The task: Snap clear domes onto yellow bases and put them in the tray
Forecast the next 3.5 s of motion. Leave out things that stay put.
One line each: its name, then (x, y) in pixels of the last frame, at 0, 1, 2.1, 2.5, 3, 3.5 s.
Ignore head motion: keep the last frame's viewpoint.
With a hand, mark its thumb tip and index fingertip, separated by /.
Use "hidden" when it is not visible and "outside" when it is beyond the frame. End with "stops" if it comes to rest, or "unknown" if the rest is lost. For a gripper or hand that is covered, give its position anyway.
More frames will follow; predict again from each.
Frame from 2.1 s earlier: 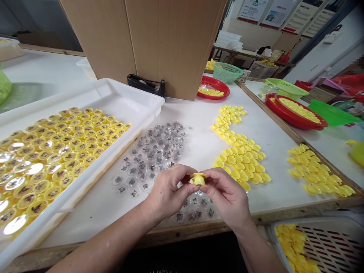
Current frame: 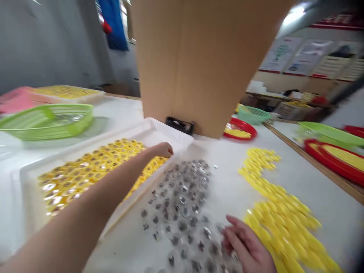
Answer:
clear printed dome: hidden hidden (225, 223) (225, 230) stops
left hand: (175, 155)/(172, 155) (219, 215)/(224, 215) (218, 218)/(224, 219) (225, 231)/(225, 221) stops

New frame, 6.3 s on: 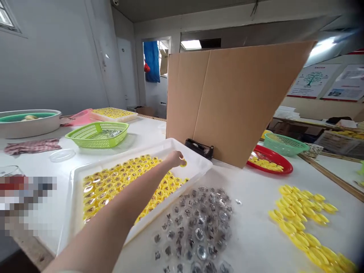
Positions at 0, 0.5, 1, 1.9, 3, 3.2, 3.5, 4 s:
yellow plastic base: (183, 163) (189, 176) hidden hidden hidden hidden hidden hidden
clear printed dome: (184, 162) (189, 175) hidden hidden hidden hidden hidden hidden
yellow plastic base: hidden hidden hidden outside (228, 255) outside outside outside
left hand: (186, 161)/(184, 159) (196, 172)/(195, 172) unknown

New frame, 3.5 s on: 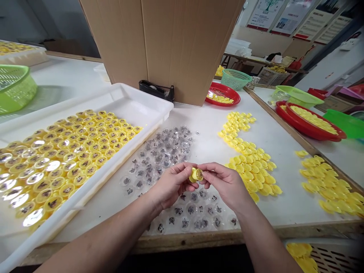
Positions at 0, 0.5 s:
left hand: (194, 167)/(198, 169) (200, 173)/(201, 171)
right hand: (203, 174)/(198, 168) (206, 181)/(199, 172)

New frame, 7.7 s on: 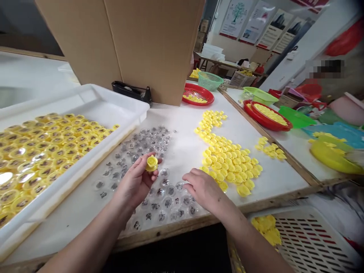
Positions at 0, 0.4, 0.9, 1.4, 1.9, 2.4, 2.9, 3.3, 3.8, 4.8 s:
yellow plastic base: (151, 163) (154, 165) (165, 172) (167, 173) (170, 175) (171, 176) (170, 177) (171, 178) (167, 178) (170, 174)
clear printed dome: hidden (178, 187) (167, 171) (170, 172) (173, 175) (175, 175) (174, 176) (174, 178) (171, 180) (170, 177)
left hand: (148, 158)/(154, 154) (152, 159)/(157, 156) (165, 169)/(166, 167) (165, 169)/(170, 165) (168, 174)/(171, 166) (170, 177)/(172, 170) (170, 178)/(171, 171) (171, 182)/(172, 174) (173, 177)/(174, 172) (171, 177)/(172, 171)
right hand: (187, 186)/(186, 186) (181, 189)/(182, 187) (175, 170)/(170, 168) (174, 176)/(168, 167) (174, 180)/(173, 169) (174, 181)/(175, 173) (174, 182)/(173, 171) (172, 182)/(168, 175) (173, 180)/(169, 175) (173, 179)/(173, 171)

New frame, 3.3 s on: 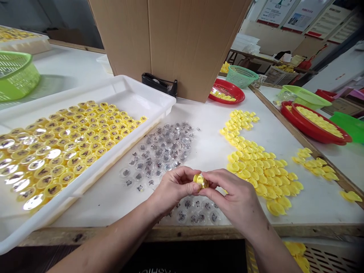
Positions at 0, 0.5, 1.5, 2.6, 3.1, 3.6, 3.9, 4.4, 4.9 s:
yellow plastic base: (200, 181) (195, 179) (197, 176) (135, 114) hidden hidden hidden hidden hidden
clear printed dome: (204, 182) (199, 182) (196, 179) (135, 113) hidden hidden hidden hidden hidden
yellow plastic base: hidden hidden hidden hidden (242, 198) (223, 188) (195, 175) (188, 166) (197, 175)
clear printed dome: hidden hidden hidden hidden hidden hidden hidden (201, 189) (201, 174)
left hand: (202, 186)/(201, 176) (203, 181)/(202, 174) (199, 180)/(198, 173) (140, 107)/(138, 108) (144, 102)/(142, 100) (198, 170)/(198, 167) (201, 169)/(201, 169) (187, 162)/(192, 160) (199, 170)/(201, 166)

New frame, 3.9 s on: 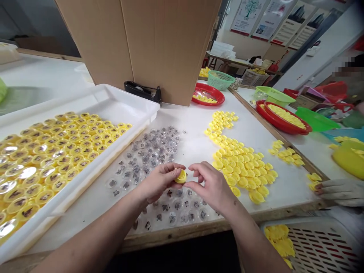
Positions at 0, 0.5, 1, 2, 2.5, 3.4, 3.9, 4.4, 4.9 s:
yellow plastic base: (180, 177) (175, 169) (182, 176) (182, 175) (181, 176) (183, 175) (113, 113) (116, 125) hidden
clear printed dome: hidden (189, 189) (185, 175) (185, 175) (183, 177) (182, 178) (112, 112) (116, 124) hidden
left hand: (185, 170)/(186, 170) (173, 165)/(177, 163) (183, 172)/(186, 167) (186, 179)/(186, 169) (185, 177)/(182, 168) (186, 180)/(185, 177) (116, 109)/(113, 109) (118, 123)/(115, 124) (130, 106)/(131, 102)
right hand: (189, 183)/(189, 176) (195, 193)/(191, 195) (187, 172)/(182, 168) (186, 179)/(183, 174) (185, 181)/(184, 171) (188, 179)/(188, 175) unknown

